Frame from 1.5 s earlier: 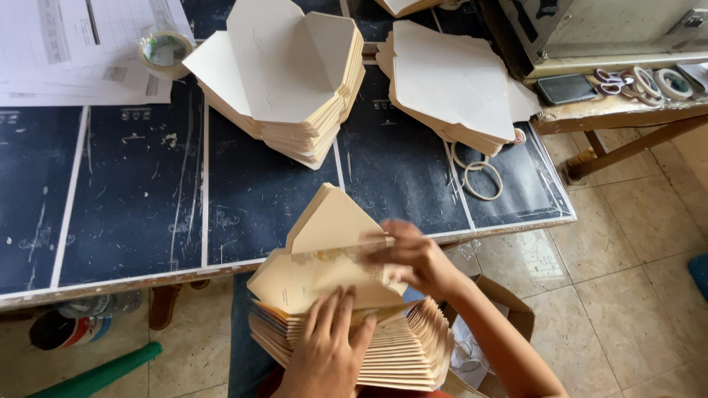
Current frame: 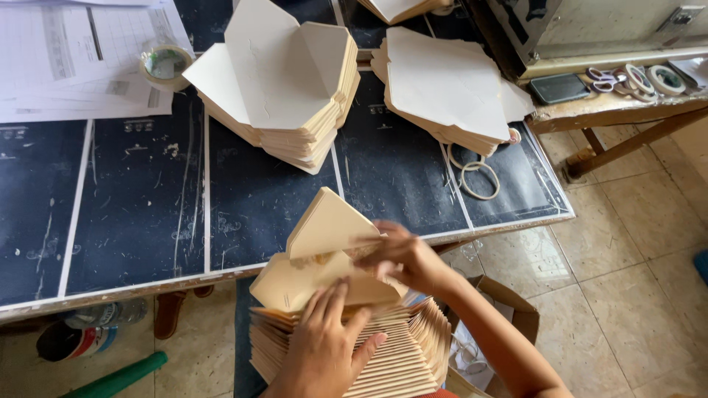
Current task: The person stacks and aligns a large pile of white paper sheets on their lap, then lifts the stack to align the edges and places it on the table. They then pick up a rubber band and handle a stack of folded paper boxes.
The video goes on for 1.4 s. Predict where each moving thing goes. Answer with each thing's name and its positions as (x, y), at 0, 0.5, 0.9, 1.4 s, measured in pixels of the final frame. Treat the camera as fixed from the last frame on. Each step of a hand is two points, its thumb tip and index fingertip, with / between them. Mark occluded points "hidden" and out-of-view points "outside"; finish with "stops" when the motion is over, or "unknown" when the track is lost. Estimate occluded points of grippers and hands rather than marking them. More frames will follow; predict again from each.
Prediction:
left hand: (386, 336)/(370, 308) (387, 339)/(378, 287) (388, 327)/(373, 283) (387, 331)/(364, 306)
right hand: (370, 275)/(358, 268) (358, 268)/(345, 224) (359, 265)/(347, 220) (357, 267)/(350, 251)

